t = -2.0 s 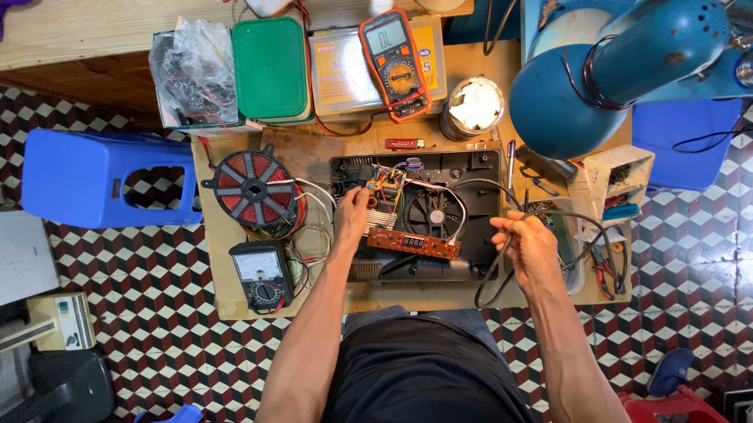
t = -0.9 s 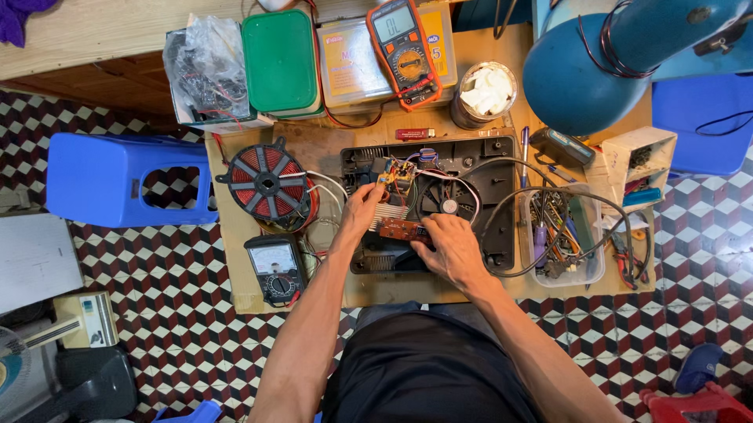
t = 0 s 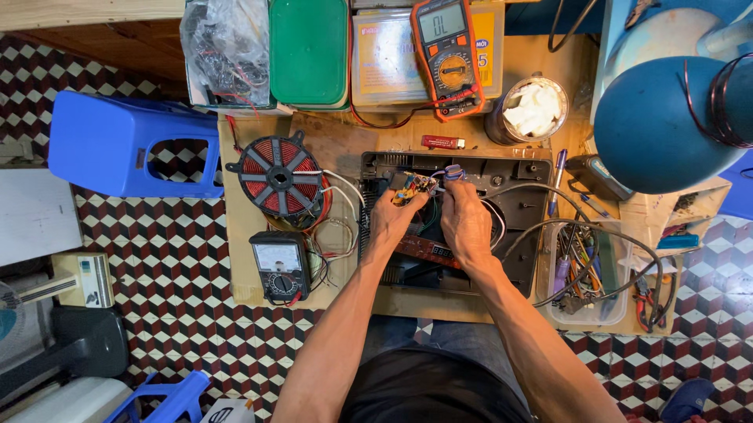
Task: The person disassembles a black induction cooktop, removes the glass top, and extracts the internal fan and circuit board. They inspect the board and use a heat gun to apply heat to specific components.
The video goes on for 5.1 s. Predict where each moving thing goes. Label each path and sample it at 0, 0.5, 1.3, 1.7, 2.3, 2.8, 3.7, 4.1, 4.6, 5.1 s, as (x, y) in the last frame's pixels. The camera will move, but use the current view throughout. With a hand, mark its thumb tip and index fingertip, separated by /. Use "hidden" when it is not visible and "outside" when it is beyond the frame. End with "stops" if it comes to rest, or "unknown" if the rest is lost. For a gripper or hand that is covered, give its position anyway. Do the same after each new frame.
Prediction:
main circuit board with heatsink: (413, 188) (426, 192) (428, 191) (430, 191) (433, 190) (432, 192) (432, 193) (432, 196) (418, 195) (406, 210)
red display control board: (428, 250) (428, 250) (428, 250) (428, 250) (428, 250) (428, 250) (428, 250) (428, 250) (428, 250) (423, 275)
left hand: (425, 196)/(410, 192) (431, 200)/(418, 188) (429, 196)/(429, 185) (436, 196)/(431, 183) (436, 197)/(436, 185) (436, 198)/(435, 186) (436, 200)/(437, 189) (436, 204)/(437, 190) (425, 203)/(423, 185) (403, 196)/(408, 180)
right hand: (445, 194)/(444, 183) (448, 192)/(451, 196) (442, 193)/(448, 196) (444, 194)/(451, 198) (449, 196)/(456, 200) (446, 195)/(452, 200) (446, 199)/(450, 200) (449, 201)/(452, 203) (474, 220)/(478, 211) (461, 274)/(459, 261)

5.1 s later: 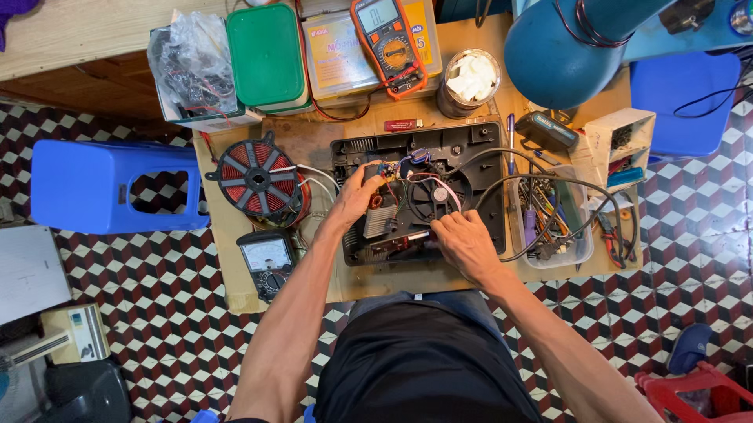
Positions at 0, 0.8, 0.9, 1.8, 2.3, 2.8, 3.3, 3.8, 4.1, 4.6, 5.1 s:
main circuit board with heatsink: (384, 192) (423, 162) (392, 190) (406, 198) (414, 196) (408, 199) (409, 200) (381, 201) (402, 211) (413, 215) (401, 229)
red display control board: (406, 241) (351, 268) (363, 236) (373, 225) stops
left hand: (378, 177)/(381, 164) (425, 153)/(420, 141) (419, 152)/(412, 144) (406, 165)/(401, 164) (414, 171)/(414, 156) (409, 160)/(404, 162) (415, 156)/(403, 165) (380, 164)/(370, 172) (385, 172)/(388, 185) (382, 180)/(389, 182) (395, 188)/(400, 194)
right hand: (442, 238)/(437, 226) (380, 274)/(384, 256) (378, 252)/(384, 231) (437, 168)/(438, 162) (441, 164)/(442, 159) (435, 169)/(438, 168) (437, 174)/(440, 169) (449, 164)/(452, 162) (457, 182)/(459, 174) (450, 217)/(437, 226) (456, 203)/(439, 202)

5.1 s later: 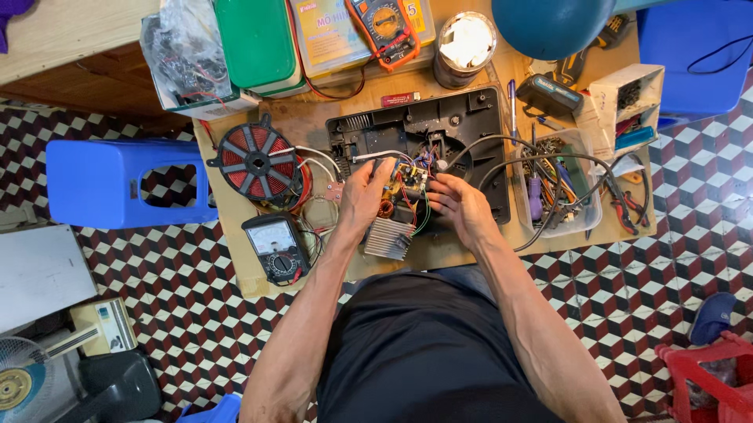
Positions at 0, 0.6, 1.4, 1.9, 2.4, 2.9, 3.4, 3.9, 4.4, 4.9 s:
main circuit board with heatsink: (399, 206) (419, 204) (491, 170) (526, 146) (537, 130) (534, 127) (534, 132) (541, 130) stops
left hand: (389, 162)/(396, 169) (397, 156)/(415, 168) (456, 122)/(476, 137) (479, 112)/(497, 111) (497, 118)/(507, 113) (507, 122)/(513, 105) (514, 124)/(515, 102) (526, 124)/(519, 103) (521, 126)/(526, 109) (507, 126)/(515, 110)
right hand: (455, 177)/(438, 176) (461, 166)/(448, 159) (524, 181)/(522, 160) (552, 142)/(557, 145) (571, 104)/(574, 120) (566, 101)/(565, 117) (555, 111)/(554, 103) (553, 115)/(551, 105) (558, 120)/(566, 92) (560, 117)/(568, 89)

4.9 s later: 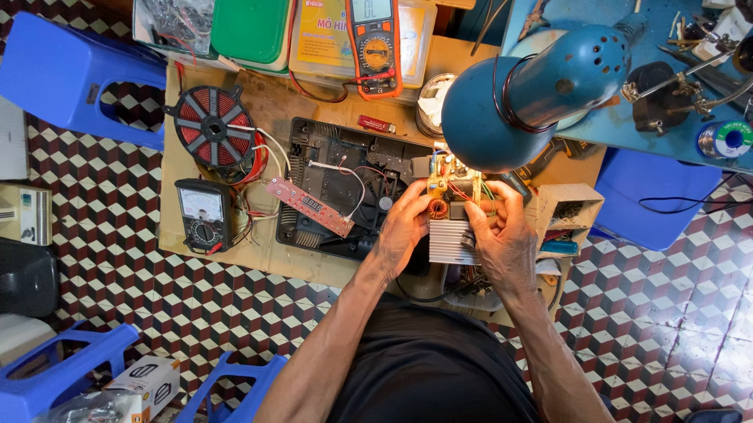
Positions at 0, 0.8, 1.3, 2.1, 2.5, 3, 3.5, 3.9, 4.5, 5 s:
left hand: (426, 195)/(442, 183) (429, 208)/(431, 187) (419, 206)/(427, 186) (426, 207)/(432, 188) (426, 207)/(437, 187) (423, 204)/(436, 186) (411, 214)/(415, 205) (416, 219)/(410, 203) (424, 212)/(434, 214) (437, 216)/(442, 201)
right hand: (470, 207)/(487, 185) (430, 238)/(479, 187) (426, 249)/(468, 203) (444, 237)/(486, 193) (449, 234)/(483, 196) (443, 236)/(482, 194) (471, 230)/(456, 210) (480, 229)/(444, 216) (482, 225)/(443, 212) (489, 228)/(450, 217)

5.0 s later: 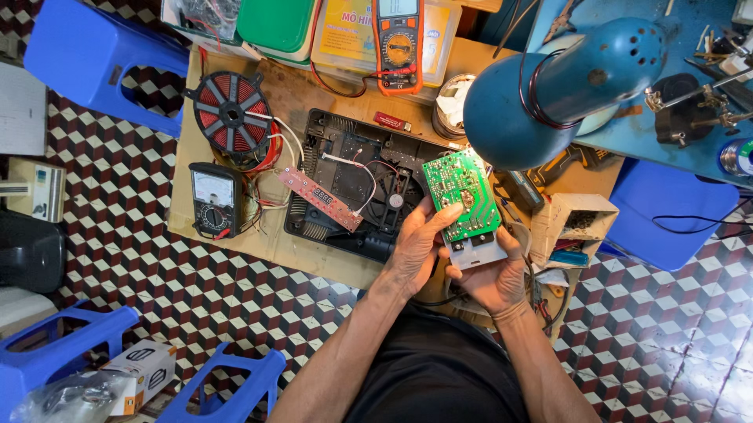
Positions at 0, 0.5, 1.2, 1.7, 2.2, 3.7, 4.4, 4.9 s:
main circuit board with heatsink: (464, 206) (461, 209) (460, 195) (461, 184) (456, 180) stops
left hand: (454, 210)/(460, 197) (445, 201)/(446, 189) (415, 190)/(425, 197) (429, 166)/(431, 136) (440, 171)/(431, 128) (431, 169)/(430, 130) stops
right hand: (506, 229)/(467, 214) (520, 213)/(468, 206) (501, 225)/(485, 205) (513, 196)/(497, 177) (510, 184)/(499, 163) (505, 184)/(494, 171) stops

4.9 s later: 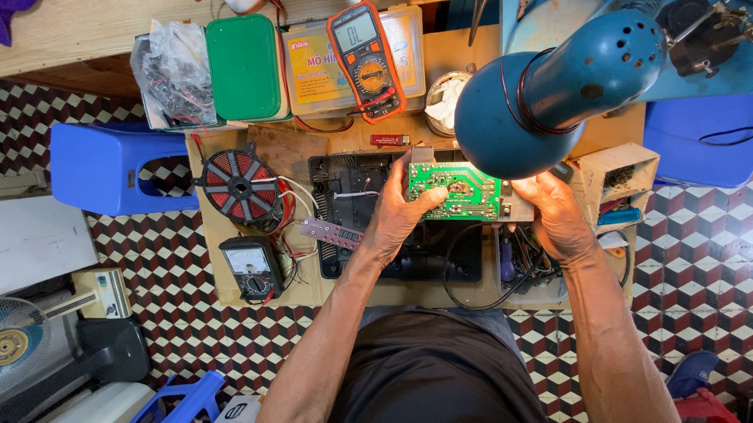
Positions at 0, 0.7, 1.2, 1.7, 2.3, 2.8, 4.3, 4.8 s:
left hand: (442, 191)/(424, 149) (442, 190)/(427, 152) (444, 193)/(427, 152) (444, 193)/(427, 152) (459, 202)/(421, 141) (464, 200)/(424, 140) (444, 185)/(412, 140) (396, 227)/(407, 220)
right hand: (519, 179)/(503, 164) (516, 181)/(499, 172) (515, 183)/(500, 166) (513, 184)/(499, 167) (518, 192)/(504, 168) (520, 192)/(507, 168) (524, 191)/(503, 176) (520, 209)/(501, 188)

